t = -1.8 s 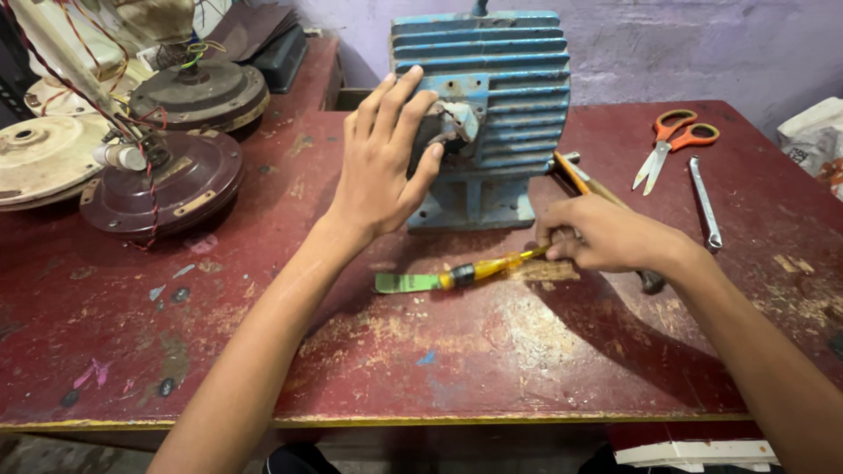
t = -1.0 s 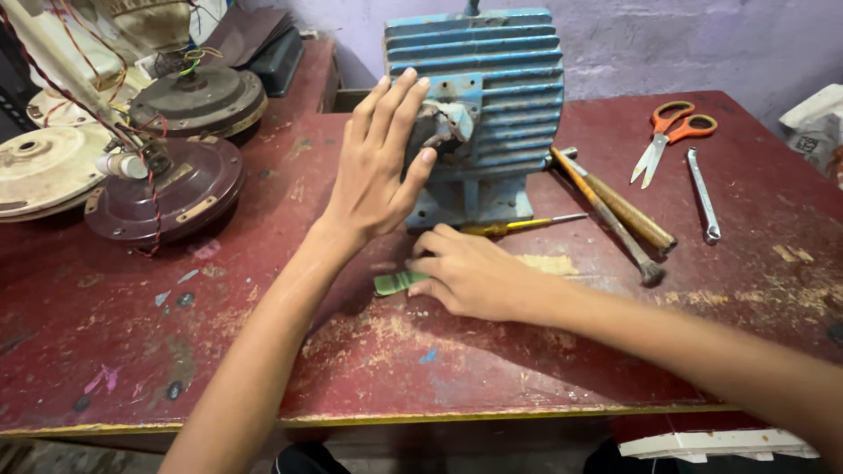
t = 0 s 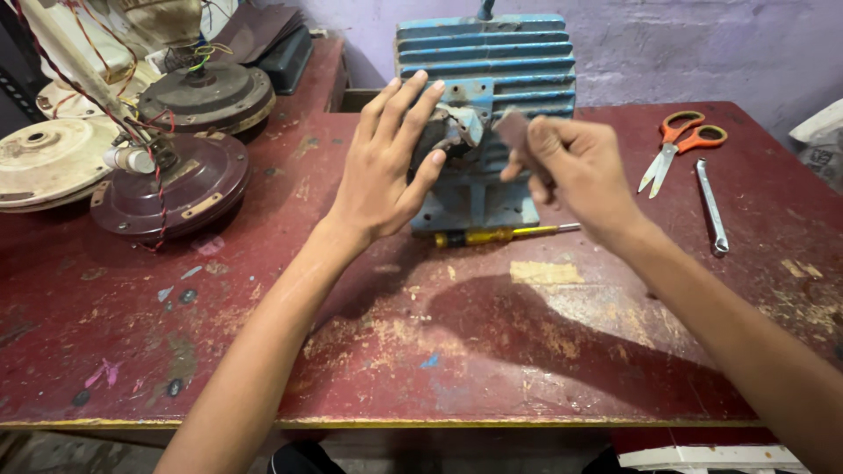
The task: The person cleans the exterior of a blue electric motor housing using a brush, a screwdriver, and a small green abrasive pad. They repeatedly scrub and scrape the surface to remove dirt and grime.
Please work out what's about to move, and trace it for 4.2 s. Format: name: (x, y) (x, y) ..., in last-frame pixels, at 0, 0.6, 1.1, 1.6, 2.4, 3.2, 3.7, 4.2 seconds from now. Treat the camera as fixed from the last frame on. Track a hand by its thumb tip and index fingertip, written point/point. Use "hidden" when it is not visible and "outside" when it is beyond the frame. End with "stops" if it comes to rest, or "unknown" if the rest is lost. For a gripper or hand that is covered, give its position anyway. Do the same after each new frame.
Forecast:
small green abrasive strip: (519, 137) outside (559, 3) (596, 17) (582, 35) (565, 60) (535, 65) (496, 69)
right hand: (539, 126)/(512, 148) outside (581, 13)/outside (630, 13)/(609, 4) (601, 40)/(581, 28) (617, 51)/(591, 39) (569, 60)/(542, 52) (536, 58)/(509, 61)

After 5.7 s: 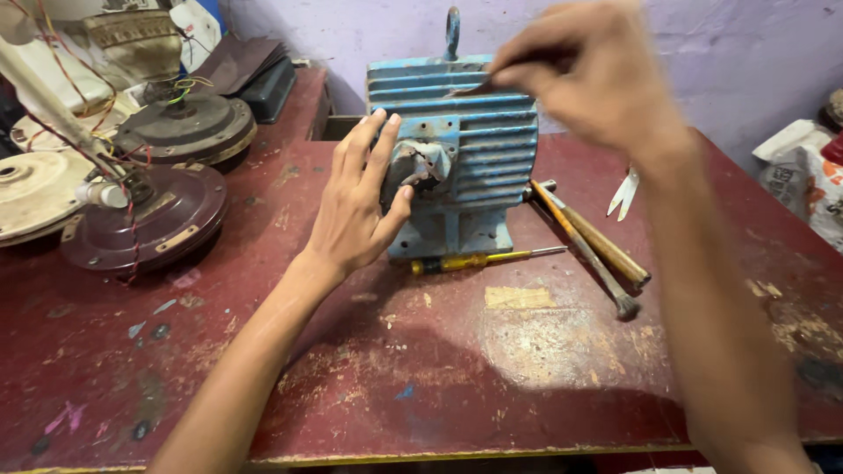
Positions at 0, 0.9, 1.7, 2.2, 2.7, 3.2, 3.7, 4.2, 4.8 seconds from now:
small green abrasive strip: (474, 90) (558, 106) (525, 102) (532, 116) (522, 118) (518, 121) (515, 140) (491, 141) (507, 144)
right hand: (510, 80)/(499, 70) (570, 88)/(549, 76) (558, 113)/(532, 105) (556, 98)/(536, 90) (552, 96)/(530, 90) (540, 105)/(517, 96) (519, 135)/(522, 120) (523, 132)/(505, 123) (544, 137)/(516, 129)

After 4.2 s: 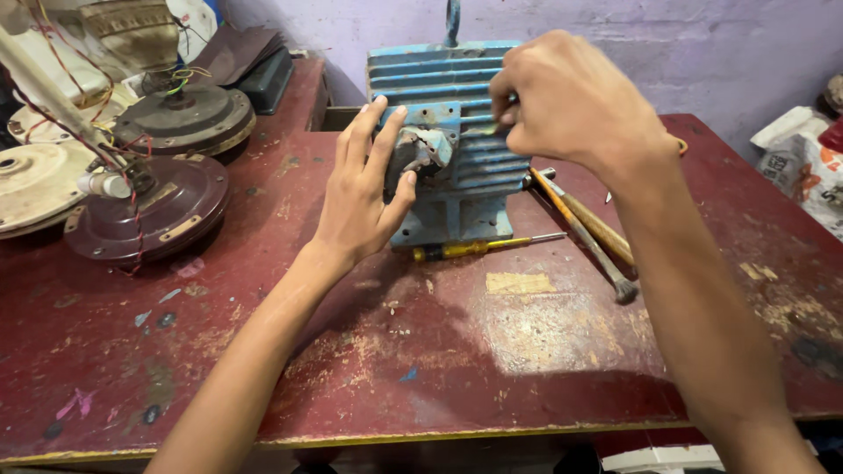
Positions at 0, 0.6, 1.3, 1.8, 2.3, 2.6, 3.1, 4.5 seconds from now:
small green abrasive strip: (491, 129) (507, 132) (472, 134) (478, 131) (474, 134) (520, 101) (495, 148) (489, 147)
right hand: (523, 119)/(505, 110) (544, 124)/(516, 116) (518, 114)/(486, 112) (520, 116)/(494, 106) (502, 124)/(482, 116) (558, 89)/(539, 69) (529, 178)/(503, 149) (517, 158)/(490, 149)

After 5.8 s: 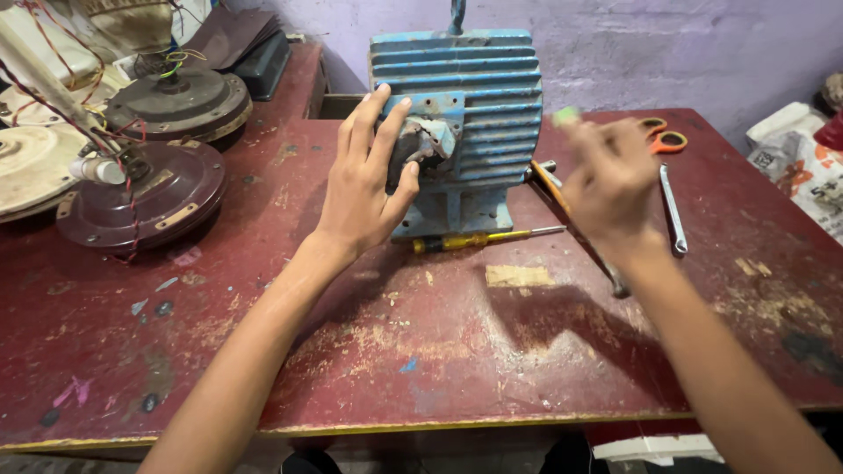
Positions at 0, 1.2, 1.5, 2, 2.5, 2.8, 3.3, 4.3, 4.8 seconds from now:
small green abrasive strip: (566, 118) (481, 174) (504, 170) (497, 171) (478, 177) (477, 178) (480, 175) (519, 170) (499, 215)
right hand: (591, 137)/(564, 117) (503, 190)/(482, 168) (518, 190)/(500, 173) (517, 184)/(497, 168) (501, 187)/(476, 173) (506, 190)/(482, 173) (506, 195)/(488, 179) (527, 190)/(517, 179) (509, 216)/(502, 210)

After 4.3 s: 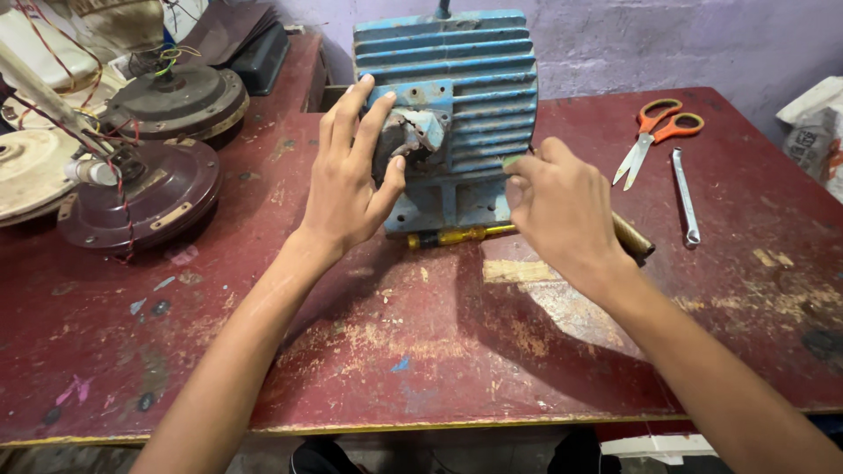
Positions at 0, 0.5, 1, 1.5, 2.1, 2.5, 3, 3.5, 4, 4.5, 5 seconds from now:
small green abrasive strip: (511, 163) (493, 211) (493, 213) (489, 218) (473, 213) (470, 218) (465, 209) (482, 214) (472, 193) (463, 196) (471, 200)
right hand: (520, 184)/(510, 172) (504, 211)/(496, 205) (507, 216)/(488, 208) (502, 219)/(482, 206) (487, 225)/(470, 216) (479, 226)/(466, 217) (474, 223)/(464, 212) (492, 220)/(475, 207) (491, 209)/(474, 198) stops

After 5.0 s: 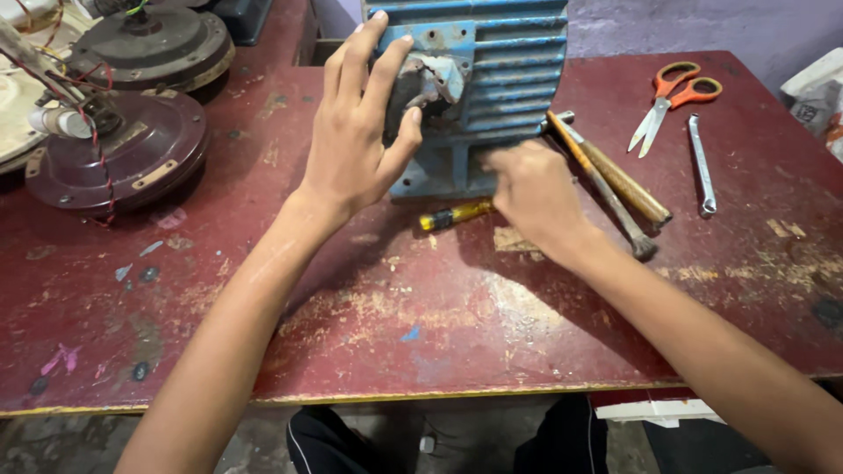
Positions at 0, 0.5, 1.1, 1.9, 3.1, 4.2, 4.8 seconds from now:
small green abrasive strip: (486, 165) (484, 166) (507, 176) (518, 164) (522, 152) (401, 190) (402, 188)
right hand: (505, 178)/(484, 166) (501, 183)/(482, 169) (524, 189)/(512, 173) (536, 173)/(518, 165) (523, 179)/(524, 175) (416, 207)/(407, 203) (414, 191)/(408, 190)

